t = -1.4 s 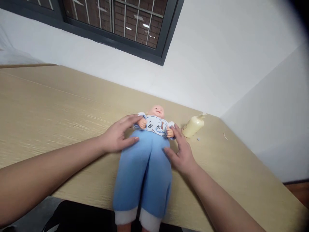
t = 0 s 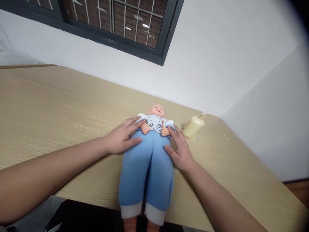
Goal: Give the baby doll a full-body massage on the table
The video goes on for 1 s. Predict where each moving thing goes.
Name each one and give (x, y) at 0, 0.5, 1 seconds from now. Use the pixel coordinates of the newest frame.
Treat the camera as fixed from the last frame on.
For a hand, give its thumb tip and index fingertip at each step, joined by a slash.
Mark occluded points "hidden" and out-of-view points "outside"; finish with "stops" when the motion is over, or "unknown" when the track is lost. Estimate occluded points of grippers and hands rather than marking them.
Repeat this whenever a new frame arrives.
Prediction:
left hand: (142, 140)/(146, 120) (140, 132)/(142, 118) unknown
right hand: (165, 146)/(170, 127) (169, 140)/(176, 124) (181, 134)/(185, 124)

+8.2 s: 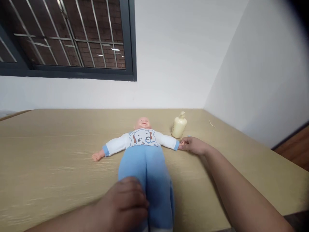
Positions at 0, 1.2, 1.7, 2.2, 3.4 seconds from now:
left hand: (143, 222)/(155, 215) (135, 172)/(144, 159) (138, 181)/(144, 157) (134, 170)/(135, 148) (134, 173)/(135, 145)
right hand: (179, 148)/(183, 148) (169, 138)/(172, 129) (168, 135)/(168, 128) (165, 140)/(167, 130) (168, 137)/(170, 128)

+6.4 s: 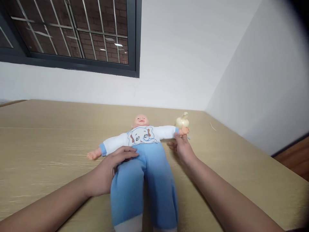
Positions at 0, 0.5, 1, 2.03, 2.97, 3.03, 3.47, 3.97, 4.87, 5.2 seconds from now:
baby doll in blue and white outfit: (144, 153) (143, 153) (144, 152) (144, 152) (134, 152) (134, 152) (134, 153) (131, 153) (135, 151) (132, 151)
left hand: (131, 179)/(140, 156) (132, 168)/(139, 155) (132, 175)/(140, 153) (132, 172)/(140, 157) (124, 147)/(119, 139) (125, 149)/(119, 139) (127, 152)/(116, 139) (127, 154)/(120, 134) (126, 152)/(115, 131) (129, 152)/(132, 139)
right hand: (176, 133)/(177, 128) (150, 161)/(153, 137) (177, 131)/(174, 130) (169, 138)/(171, 131) (156, 158)/(150, 142) (157, 171)/(147, 146) (131, 210)/(123, 200) (119, 224)/(124, 215) outside (129, 189)/(133, 183)

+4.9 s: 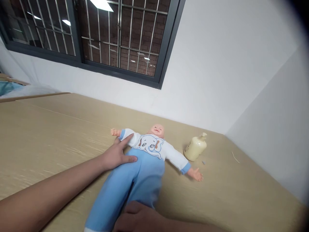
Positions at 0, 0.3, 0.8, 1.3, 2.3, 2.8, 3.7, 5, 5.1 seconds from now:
left hand: (137, 158)/(131, 134) (139, 159)/(145, 147) (137, 159)/(133, 137) (138, 159)/(137, 138) (137, 157)/(134, 142) (140, 158)/(144, 143) (137, 154)/(129, 134) stops
right hand: outside (135, 199)/(140, 194) (125, 220)/(133, 212) (129, 205)/(135, 208) unknown

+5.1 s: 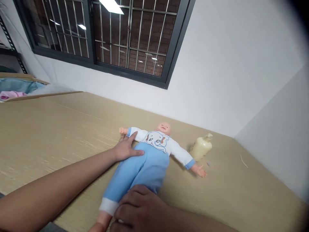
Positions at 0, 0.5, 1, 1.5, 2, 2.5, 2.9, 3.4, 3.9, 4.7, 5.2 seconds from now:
baby doll in blue and white outfit: (151, 154) (147, 151) (151, 154) (148, 151) (145, 152) (149, 153) (152, 151) (152, 152) (154, 153) (133, 149) (132, 155)
left hand: (143, 153)/(135, 132) (145, 156)/(149, 140) (145, 151)/(135, 134) (146, 154)/(145, 137) (146, 153)/(143, 138) (143, 149)/(137, 136) (142, 148)/(139, 137) (142, 148)/(140, 138) (143, 153)/(144, 140) unknown
right hand: outside/(121, 224) (145, 169)/(145, 162) (123, 216)/(127, 212) (142, 187)/(139, 182) (143, 179)/(137, 173) (135, 211)/(141, 207) (126, 218)/(138, 211) (133, 204)/(136, 200) (169, 150)/(168, 157) (148, 187)/(147, 168) (160, 156)/(133, 160)

